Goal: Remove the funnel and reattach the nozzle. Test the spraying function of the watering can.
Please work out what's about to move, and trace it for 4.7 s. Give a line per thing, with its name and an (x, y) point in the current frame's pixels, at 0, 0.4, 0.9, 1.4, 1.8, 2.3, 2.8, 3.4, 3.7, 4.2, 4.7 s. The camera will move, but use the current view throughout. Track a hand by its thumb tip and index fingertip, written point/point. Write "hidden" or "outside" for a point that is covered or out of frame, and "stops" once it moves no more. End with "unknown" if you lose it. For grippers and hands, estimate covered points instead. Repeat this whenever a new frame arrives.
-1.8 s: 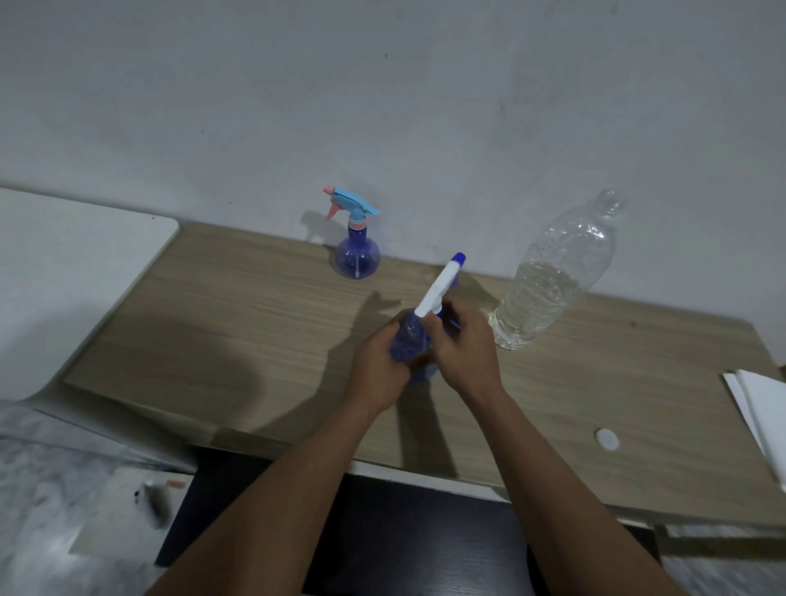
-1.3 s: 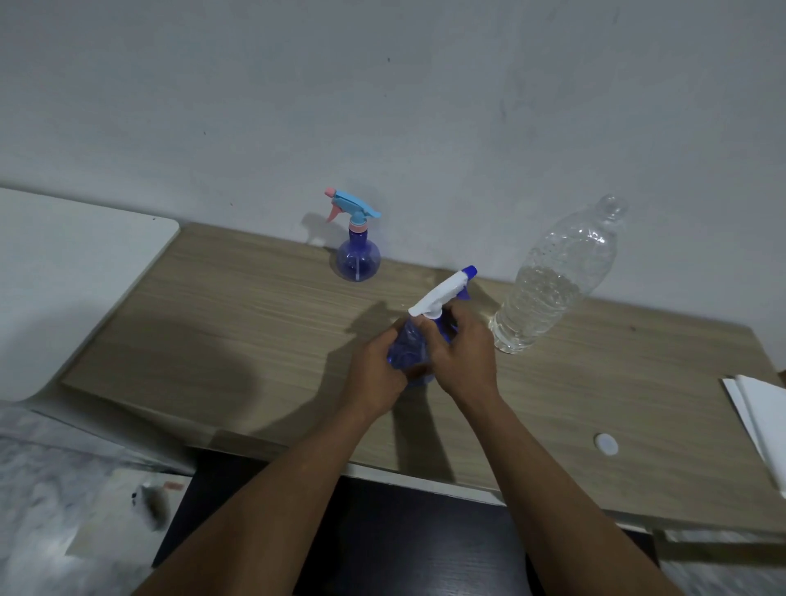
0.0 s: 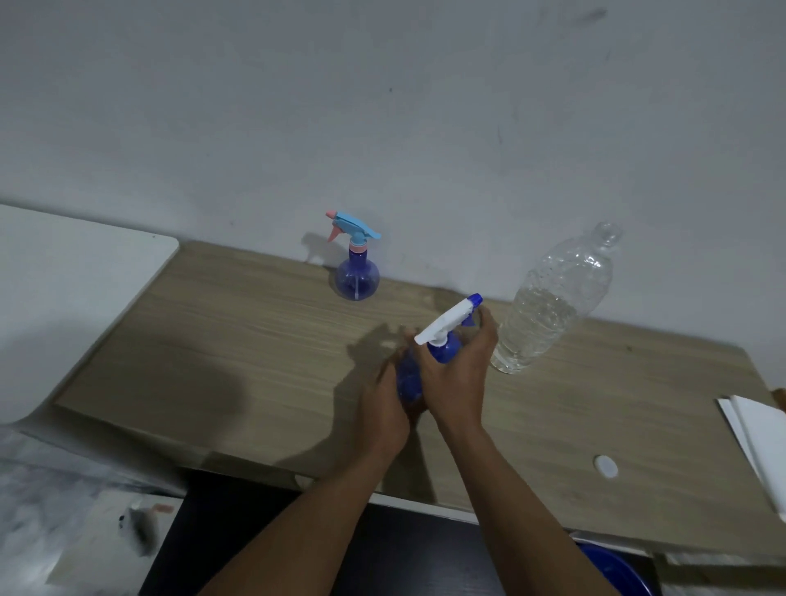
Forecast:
tall blue spray bottle with white nozzle: (420, 366) (424, 398) (405, 500) (410, 515) (413, 519) (424, 518) (436, 508) (342, 362) (288, 284) (272, 248) (270, 238)
left hand: (407, 375)/(400, 366) (380, 396)/(360, 378) (244, 426)/(220, 396) (233, 441)/(211, 407) (234, 440)/(214, 408) (237, 440)/(217, 407) (253, 445)/(228, 412) (321, 396)/(301, 324) (285, 323)/(275, 281) (264, 265)/(260, 236) (269, 253)/(246, 217)
right hand: (411, 339)/(469, 307) (414, 318)/(421, 315) (322, 431)/(338, 438) (321, 439)/(344, 454) (329, 447)/(350, 462) (346, 453)/(362, 460) (357, 429)/(381, 423) (281, 288)/(329, 305) (263, 230)/(284, 230) (267, 205)/(266, 201) (266, 193)/(274, 175)

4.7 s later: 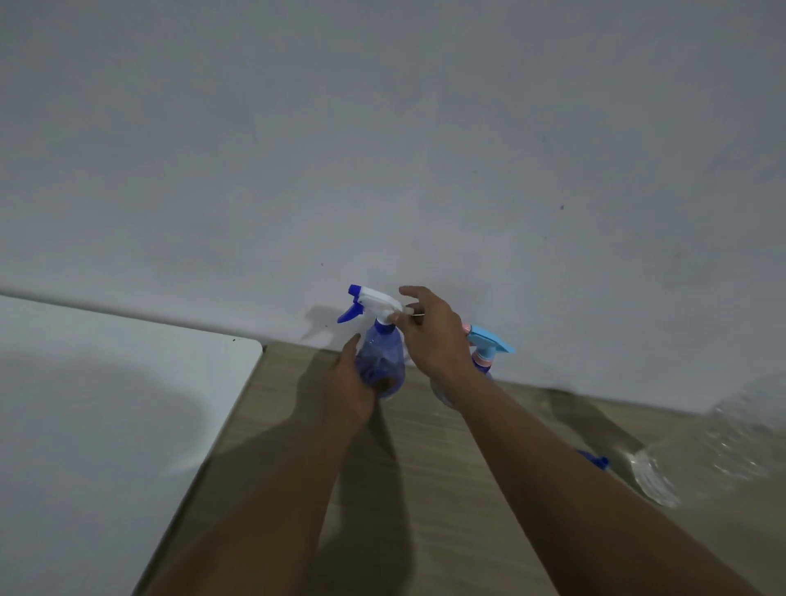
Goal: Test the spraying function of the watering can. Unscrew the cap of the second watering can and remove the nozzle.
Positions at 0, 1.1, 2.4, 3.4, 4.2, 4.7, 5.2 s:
small round purple bottle: (461, 388) (487, 442) (569, 558) (558, 553) (559, 554) (572, 549) (575, 549)
light blue and pink spray nozzle: (486, 342) (501, 411) (690, 569) outside outside outside outside
left hand: (388, 372)/(366, 333) (493, 445)/(499, 442) outside/(615, 566) outside/(611, 558) outside/(612, 552) outside/(621, 567) outside/(633, 573)
right hand: (399, 311)/(402, 288) (517, 425)/(509, 406) (634, 568)/(645, 540) (636, 571)/(653, 537) (647, 562)/(641, 525) outside (781, 550)/(766, 496)

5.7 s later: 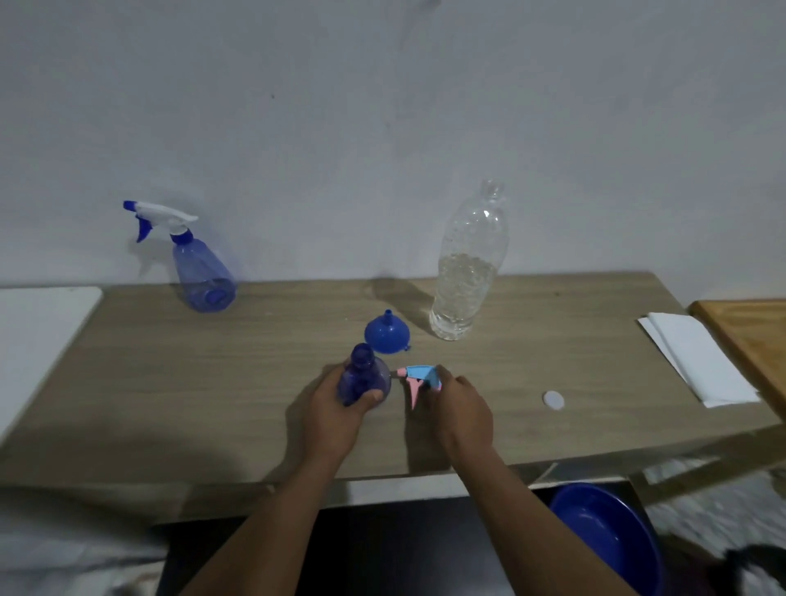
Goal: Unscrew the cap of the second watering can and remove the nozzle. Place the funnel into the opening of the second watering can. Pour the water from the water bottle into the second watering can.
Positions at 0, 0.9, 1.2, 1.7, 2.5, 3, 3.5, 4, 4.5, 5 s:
small round purple bottle: (364, 379) (358, 377) (357, 378) (357, 377) (354, 384) (349, 387) (349, 382) (355, 384) (370, 374) (369, 376)
blue plastic funnel: (387, 332) (379, 328) (384, 317) (378, 299) (345, 334) (345, 338) (340, 334) (345, 334) (364, 324) (361, 325)
left hand: (378, 399)/(360, 372) (370, 396)/(357, 368) (371, 394)/(356, 362) (371, 397)/(358, 366) (377, 394)/(356, 367) (372, 392)/(360, 370) (350, 389)/(355, 371) (379, 362)/(308, 308) (384, 351)/(345, 309) (374, 355)/(359, 314)
right hand: (431, 385)/(436, 368) (382, 349)/(389, 317) (381, 330)/(395, 296) (375, 307)/(395, 265) (347, 366)/(378, 317) (333, 362)/(368, 305) (330, 362)/(369, 307) (466, 263)/(532, 236) (462, 248)/(497, 220) (464, 229)/(482, 163)

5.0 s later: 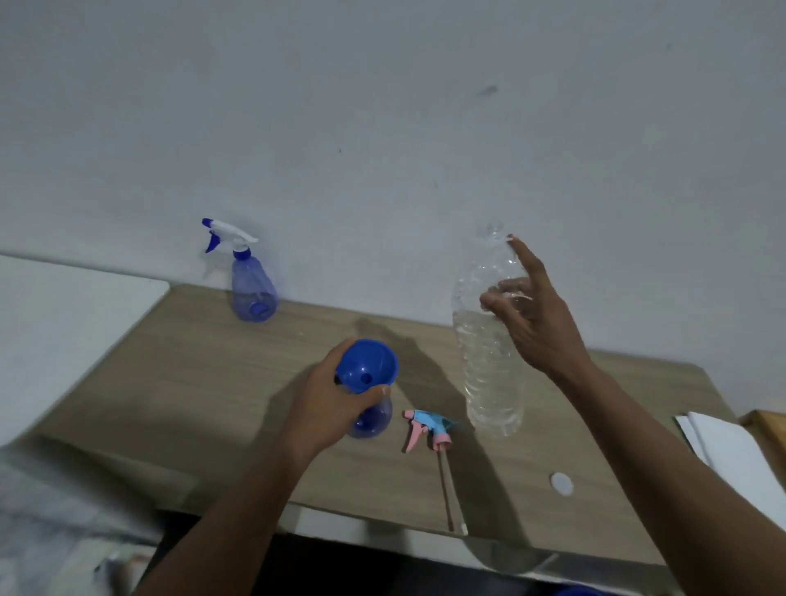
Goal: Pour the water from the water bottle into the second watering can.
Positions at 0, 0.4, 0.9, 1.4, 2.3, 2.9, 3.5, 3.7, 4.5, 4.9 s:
small round purple bottle: (370, 414) (362, 417) (354, 421) (350, 423) (347, 425) (350, 423) (365, 416) (366, 414) (354, 415) (350, 398)
large clear plastic water bottle: (491, 332) (500, 396) (505, 405) (508, 410) (513, 407) (488, 410) (464, 321) (458, 323) (453, 307) (453, 307)
left hand: (379, 395)/(372, 354) (386, 392)/(367, 345) (381, 394)/(366, 350) (384, 394)/(362, 350) (384, 396)/(362, 349) (382, 393)/(363, 345) (385, 396)/(363, 346) (384, 394)/(362, 343) (380, 399)/(330, 326) (382, 416)/(340, 358)
right hand: (483, 293)/(510, 236) (449, 357)/(427, 301) (439, 370)/(411, 316) (440, 381)/(409, 328) (442, 382)/(409, 330) (433, 385)/(402, 332) (457, 302)/(480, 251) (455, 303)/(486, 260) (477, 345)/(546, 303) (342, 369)/(388, 309)

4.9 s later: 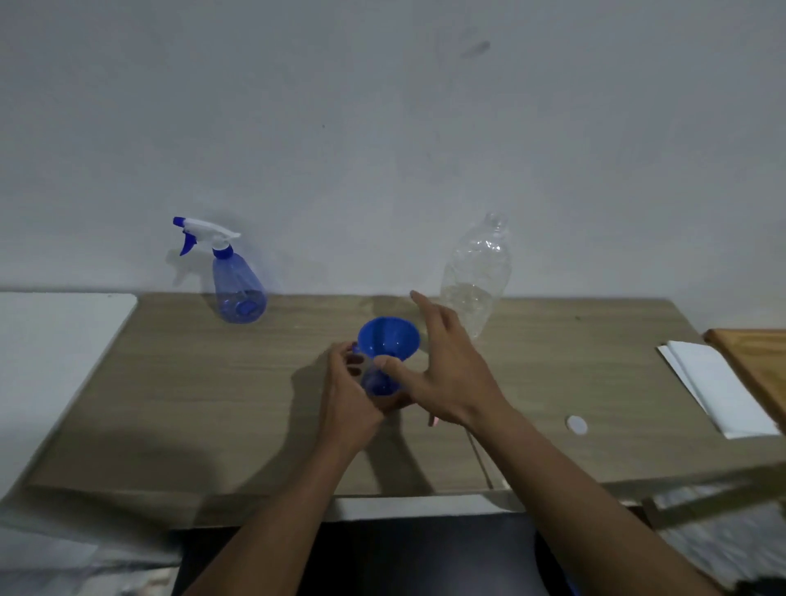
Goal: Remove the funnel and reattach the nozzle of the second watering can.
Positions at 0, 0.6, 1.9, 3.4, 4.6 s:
small round purple bottle: (382, 385) (387, 397) (381, 391) (384, 398) (384, 401)
light blue and pink spray nozzle: (434, 420) (434, 420) (434, 420) (403, 283) (378, 353)
left hand: (420, 397)/(361, 346) (393, 389)/(385, 387) (387, 393)/(383, 380) (392, 402)/(387, 379) (386, 401)/(386, 380)
right hand: (379, 358)/(412, 290) (367, 384)/(386, 306) (373, 349)/(389, 328) (397, 295)/(417, 277) (376, 376)/(385, 358)

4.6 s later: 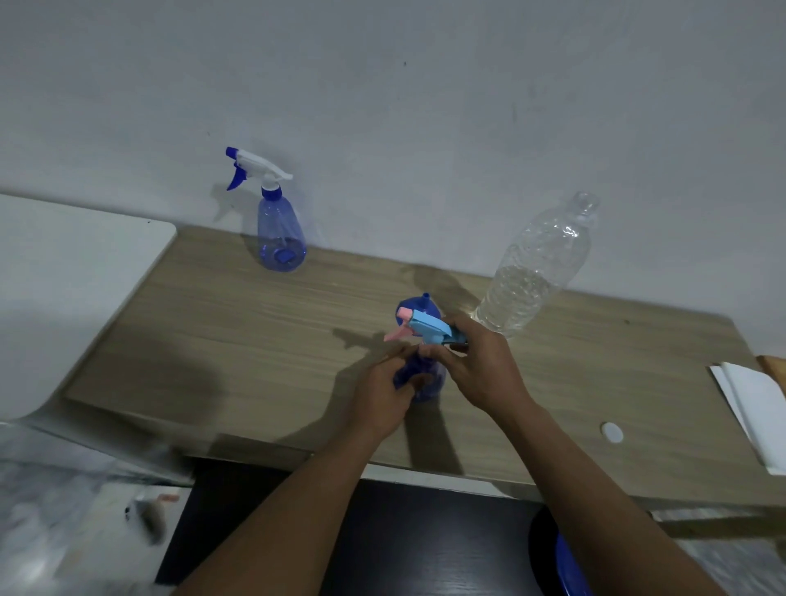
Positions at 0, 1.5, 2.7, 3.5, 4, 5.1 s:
light blue and pink spray nozzle: (425, 327) (427, 333) (436, 327) (444, 328) (444, 328) (457, 328)
left hand: (422, 376)/(425, 355) (420, 375)/(425, 348) (421, 375)/(424, 348) (425, 374)/(429, 346) (422, 391)/(423, 361) (419, 402)/(419, 363)
right hand: (420, 350)/(431, 333) (433, 350)/(426, 338) (420, 354)/(427, 340) (430, 350)/(424, 347) (433, 349)/(427, 354) (436, 342)/(443, 315)

